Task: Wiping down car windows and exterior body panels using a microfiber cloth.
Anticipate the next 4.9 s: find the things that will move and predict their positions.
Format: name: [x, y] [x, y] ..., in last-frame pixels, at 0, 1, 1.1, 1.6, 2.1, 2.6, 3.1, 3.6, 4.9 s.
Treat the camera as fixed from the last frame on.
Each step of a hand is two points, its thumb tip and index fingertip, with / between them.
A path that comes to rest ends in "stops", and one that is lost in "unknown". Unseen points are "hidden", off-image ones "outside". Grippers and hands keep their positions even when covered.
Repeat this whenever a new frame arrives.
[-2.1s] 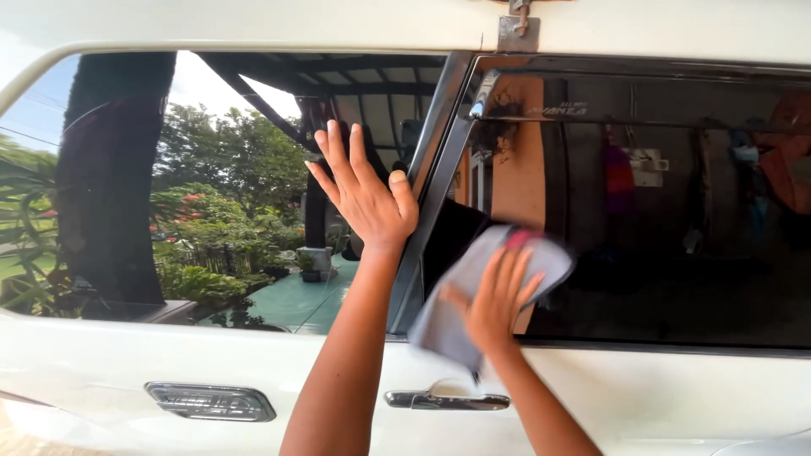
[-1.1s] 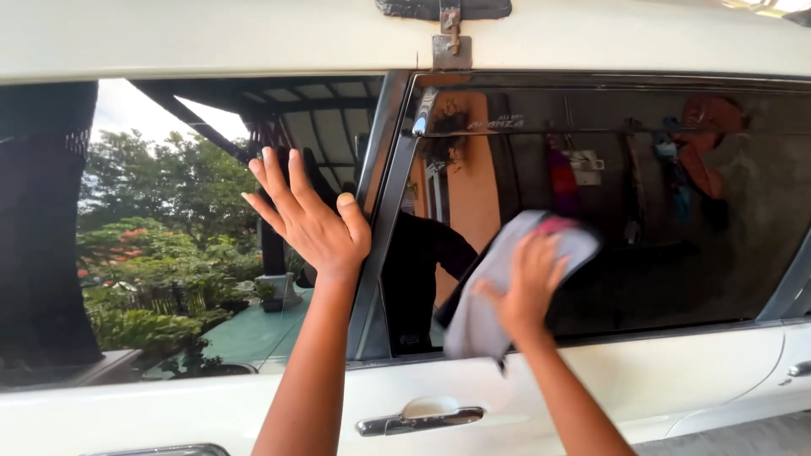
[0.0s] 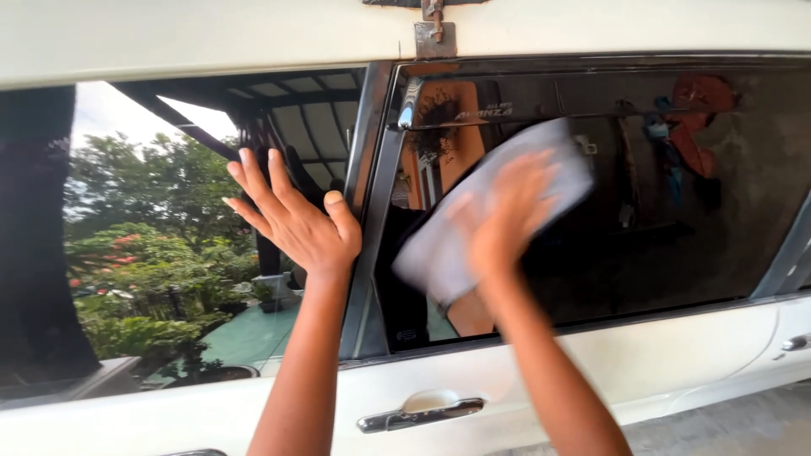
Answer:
gray and pink microfiber cloth: [494, 209] [560, 178] [487, 204] [545, 201] [539, 178] [643, 173] [498, 197] [447, 214] [637, 271]
left hand: [335, 189]/[272, 149] [331, 186]/[271, 146] [331, 185]/[270, 145] [330, 181]/[270, 142] [339, 182]/[279, 141] [341, 183]/[286, 138] [346, 185]/[293, 140] [341, 190]/[291, 143] outside/[491, 441]
right hand: [458, 203]/[509, 164] [533, 151]/[591, 131] [462, 197]/[508, 163] [515, 183]/[570, 158] [524, 144]/[572, 129] [621, 144]/[677, 125] [470, 194]/[482, 141] [434, 203]/[467, 162] [600, 266]/[638, 238]

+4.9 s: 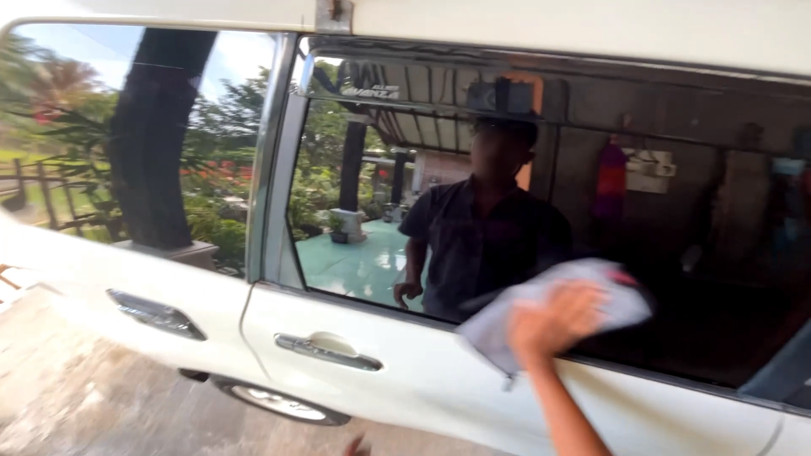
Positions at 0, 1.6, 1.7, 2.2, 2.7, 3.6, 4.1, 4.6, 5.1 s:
gray and pink microfiber cloth: [555, 310] [685, 246] [681, 260] [769, 307] [764, 307] [765, 313] [723, 321] [733, 254] [729, 281]
left hand: [375, 437]/[369, 414] [532, 444]/[537, 407] [573, 428]/[583, 389] [799, 354]/[784, 277] [749, 310]/[786, 266] [757, 313]/[773, 271] [710, 324]/[725, 285] [717, 236]/[736, 192] [715, 269]/[733, 230]
right hand: [517, 292]/[571, 278] [654, 219]/[697, 185] [637, 255]/[670, 210] [785, 324]/[778, 269] [750, 320]/[788, 285] [725, 321]/[775, 272] [676, 342]/[732, 291] [685, 251]/[740, 201] [676, 284]/[722, 232]

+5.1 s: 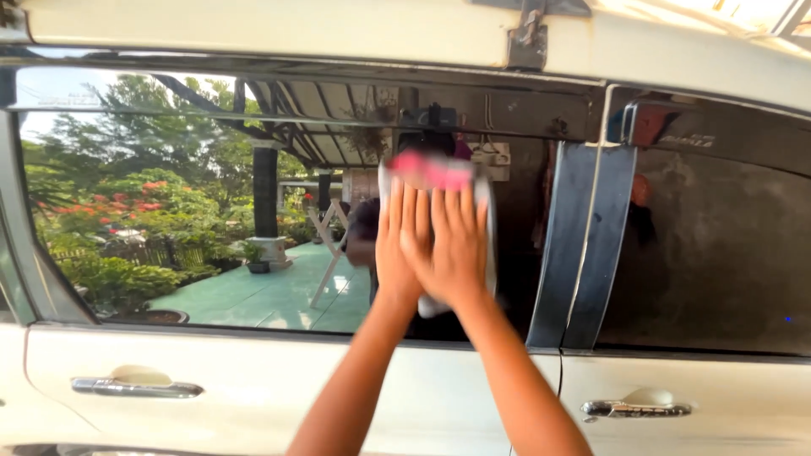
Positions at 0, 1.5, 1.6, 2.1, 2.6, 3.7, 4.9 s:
gray and pink microfiber cloth: [437, 228] [418, 211] [404, 229] [475, 223] [394, 200] [443, 214] [404, 214]
left hand: [425, 219]/[426, 183] [404, 202]/[405, 162] [387, 226]/[381, 188] [456, 218]/[470, 178] [369, 188]/[369, 145] [424, 205]/[434, 164] [378, 204]/[378, 166]
right hand: [401, 237]/[433, 185] [384, 225]/[420, 167] [368, 251]/[396, 189] [439, 225]/[482, 189] [348, 209]/[388, 147] [401, 222]/[445, 174] [381, 227]/[401, 173]

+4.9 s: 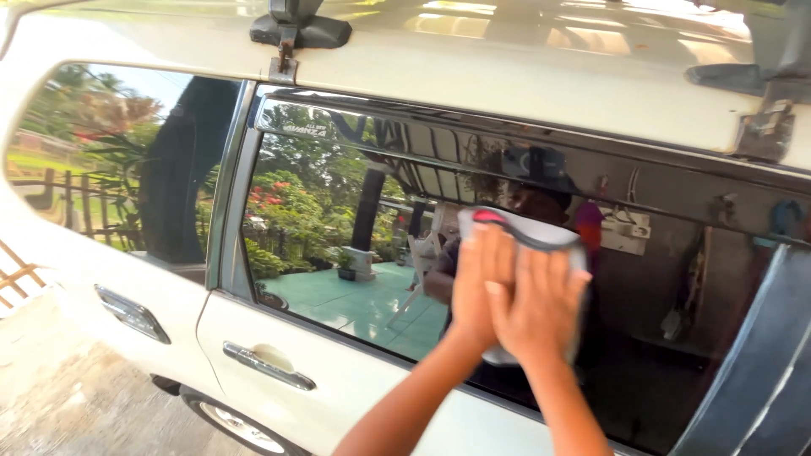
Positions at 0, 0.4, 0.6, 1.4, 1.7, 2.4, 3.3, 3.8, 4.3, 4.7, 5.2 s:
gray and pink microfiber cloth: [520, 284] [644, 314] [569, 280] [327, 215] [407, 224] [499, 267] [272, 260] [266, 240] [256, 231] [262, 210] [274, 199]
left hand: [497, 268]/[506, 234] [628, 310]/[637, 267] [544, 270]/[554, 230] [311, 204]/[301, 167] [391, 207]/[393, 170] [481, 253]/[498, 215] [271, 246]/[259, 222] [265, 224]/[257, 194] [251, 216]/[243, 183] [253, 199]/[246, 165] [262, 183]/[251, 148]
right hand: [494, 290]/[527, 245] [597, 313]/[651, 287] [517, 283]/[568, 243] [286, 218]/[319, 171] [377, 221]/[410, 181] [465, 257]/[520, 229] [237, 278]/[271, 230] [232, 255]/[272, 202] [232, 257]/[272, 209] [236, 236]/[274, 191] [256, 225]/[292, 182]

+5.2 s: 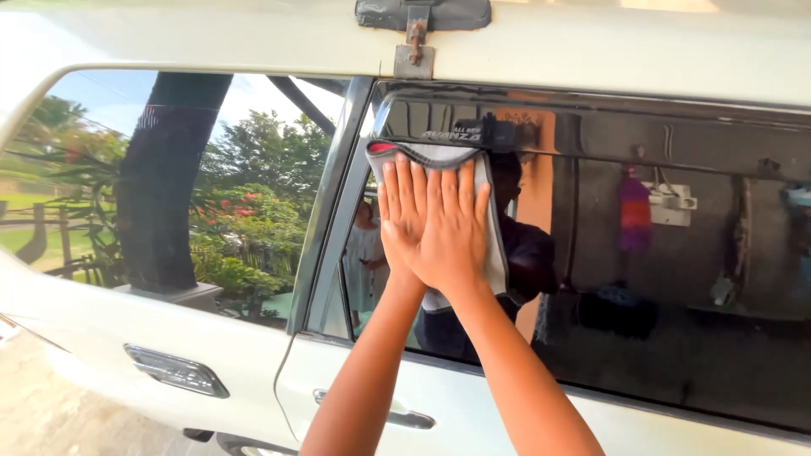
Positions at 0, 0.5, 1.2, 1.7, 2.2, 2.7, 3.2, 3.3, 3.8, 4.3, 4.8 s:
gray and pink microfiber cloth: [436, 218] [435, 270] [440, 258] [438, 241] [425, 265] [414, 299] [417, 239] [411, 261] [416, 222] [412, 315] [415, 338]
left hand: [433, 202]/[423, 163] [432, 261]/[429, 226] [440, 246]/[426, 216] [436, 228]/[413, 188] [422, 247]/[409, 214] [404, 296]/[398, 260] [409, 233]/[403, 193] [403, 253]/[400, 215] [408, 214]/[401, 172] [398, 320]/[391, 288] [413, 375]/[411, 351]
right hand: [401, 249]/[434, 194] [409, 279]/[436, 232] [439, 254]/[443, 228] [437, 235]/[442, 205] [425, 255]/[428, 225] [414, 300]/[422, 273] [425, 230]/[435, 197] [420, 252]/[431, 220] [424, 207]/[430, 172] [414, 307]/[418, 283] [423, 345]/[426, 314]

